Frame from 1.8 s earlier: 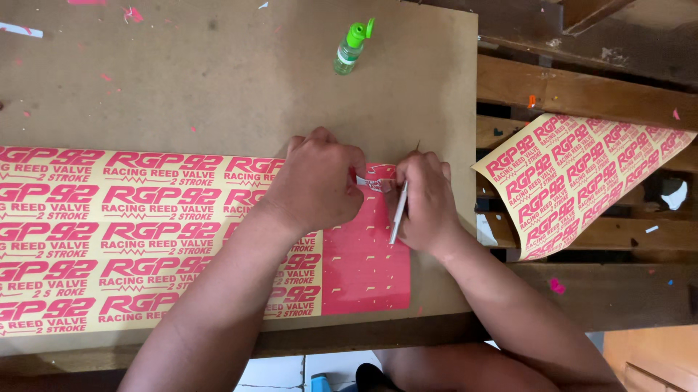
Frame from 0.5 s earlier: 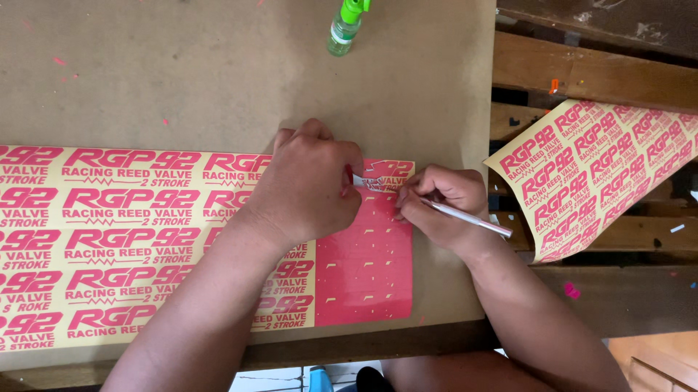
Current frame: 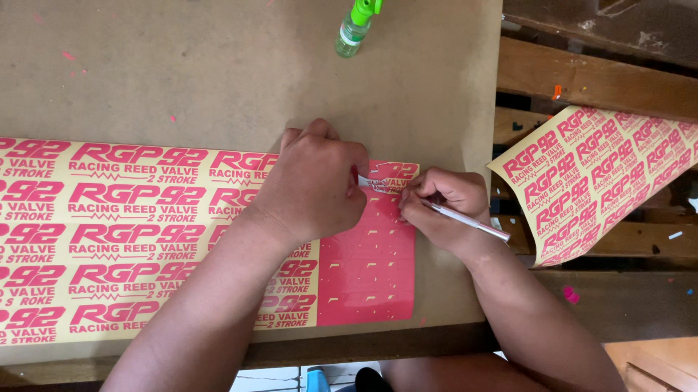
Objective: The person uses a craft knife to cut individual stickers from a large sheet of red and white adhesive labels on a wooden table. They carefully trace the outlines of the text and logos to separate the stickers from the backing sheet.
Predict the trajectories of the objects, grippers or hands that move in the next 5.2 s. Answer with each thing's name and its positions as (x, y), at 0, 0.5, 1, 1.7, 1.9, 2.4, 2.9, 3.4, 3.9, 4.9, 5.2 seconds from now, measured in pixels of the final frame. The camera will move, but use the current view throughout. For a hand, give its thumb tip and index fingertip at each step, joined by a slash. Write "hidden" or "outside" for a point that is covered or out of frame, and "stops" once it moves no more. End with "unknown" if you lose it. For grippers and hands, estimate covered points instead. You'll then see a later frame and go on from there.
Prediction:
silver craft knife: (453, 213) (453, 214) (454, 213) (456, 211) (451, 213) (438, 201) (457, 206) (452, 195) (448, 213) (444, 210) (443, 209)
right hand: (405, 194)/(417, 205) (407, 193)/(418, 205) (405, 195)/(415, 206) (406, 192)/(415, 204) (418, 172)/(405, 183) (395, 171)/(417, 176) (433, 164)/(410, 166) (427, 157)/(420, 169) (406, 187)/(417, 198) (414, 186)/(420, 196) (414, 186)/(419, 194)

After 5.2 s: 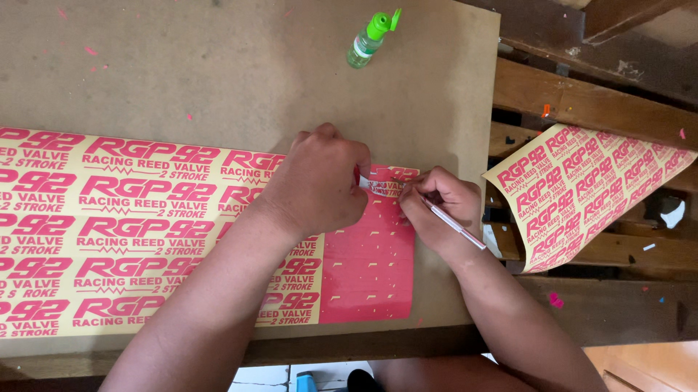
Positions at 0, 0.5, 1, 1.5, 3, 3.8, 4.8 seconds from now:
right hand: (415, 192)/(419, 200) (412, 192)/(415, 200) (411, 190)/(417, 202) (409, 190)/(415, 201) (409, 187)/(414, 195) (414, 181)/(419, 184) (409, 200)/(418, 210)

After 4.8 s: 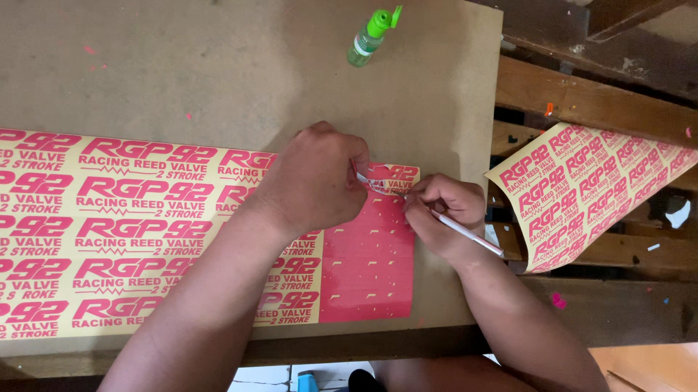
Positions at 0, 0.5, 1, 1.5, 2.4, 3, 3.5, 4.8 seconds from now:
silver craft knife: (450, 222) (443, 221) (441, 220) (444, 215) (445, 215) (440, 213) stops
left hand: (357, 187)/(356, 182) (353, 185)/(355, 181) (351, 184)/(354, 181) (353, 180)/(355, 180) (343, 172)/(346, 177) (358, 184)/(355, 176) (355, 174)/(356, 173) (353, 174)/(353, 176)
right hand: (410, 199)/(418, 210) (406, 199)/(412, 209) (404, 198)/(413, 209) (411, 185)/(418, 197) (414, 185)/(421, 194) (401, 187)/(412, 197) (404, 192)/(410, 201) (403, 188)/(410, 195)

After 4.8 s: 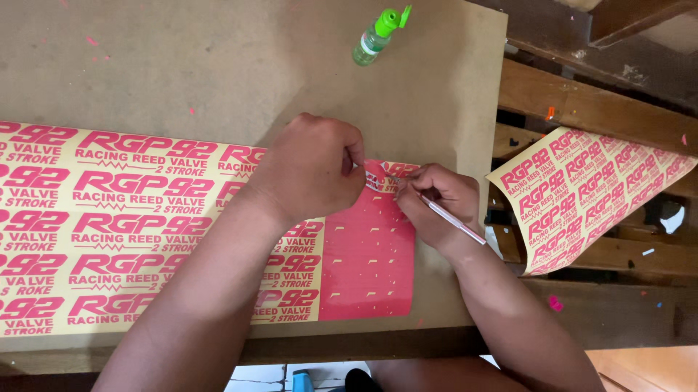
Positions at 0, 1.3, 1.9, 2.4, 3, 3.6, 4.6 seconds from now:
silver craft knife: (438, 210) (439, 211) (432, 215) (448, 212) (446, 214) (447, 210) (435, 230)
right hand: (405, 187)/(412, 194) (401, 188)/(410, 196) (394, 194)/(402, 198) (411, 182)/(419, 193) (409, 185)/(418, 194) (419, 172)/(408, 170) (400, 201)/(409, 200)

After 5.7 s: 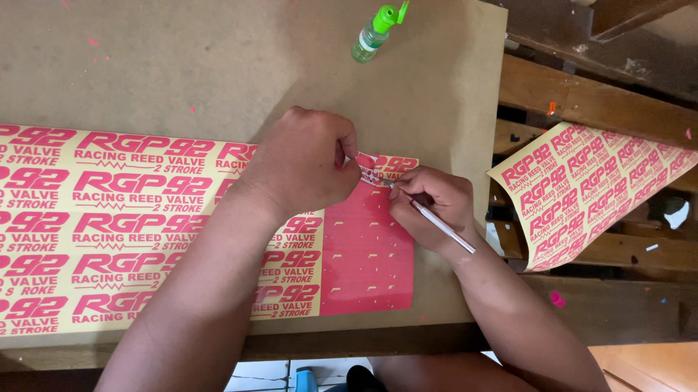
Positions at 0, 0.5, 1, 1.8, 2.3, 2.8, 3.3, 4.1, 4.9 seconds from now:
silver craft knife: (429, 216) (435, 217) (433, 217) (439, 218) (433, 217) (432, 218) (434, 217) (403, 191) (405, 177)
right hand: (396, 192)/(401, 198) (399, 194)/(404, 202) (398, 194)/(405, 204) (402, 191)/(409, 203) (395, 195)/(400, 203) (395, 194)/(397, 201) (396, 194)/(400, 201) (386, 171)/(402, 169) (398, 166)/(413, 160)

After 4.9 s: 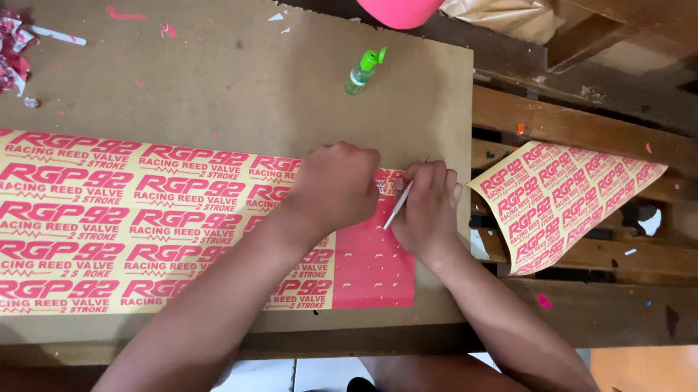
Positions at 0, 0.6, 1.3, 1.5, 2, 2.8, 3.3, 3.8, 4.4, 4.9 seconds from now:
silver craft knife: (404, 196) (413, 210) (401, 205) (404, 205) (414, 211) (406, 205) stops
strip of red and white waste vinyl: (382, 186) (371, 190) (367, 192) (368, 193) (366, 192) (368, 190) (369, 189) (366, 190) stops
left hand: (367, 184)/(360, 183) (365, 193)/(364, 186) (355, 194)/(356, 193) (354, 192)/(355, 190) (353, 190)/(353, 189) (363, 191)/(359, 192) (357, 189)/(359, 188) (353, 187)/(353, 188) stops
right hand: (398, 187)/(410, 182) (402, 191)/(408, 187) (387, 194)/(403, 188) (391, 191)/(404, 187) (408, 187)/(399, 182) (401, 185)/(395, 175) stops

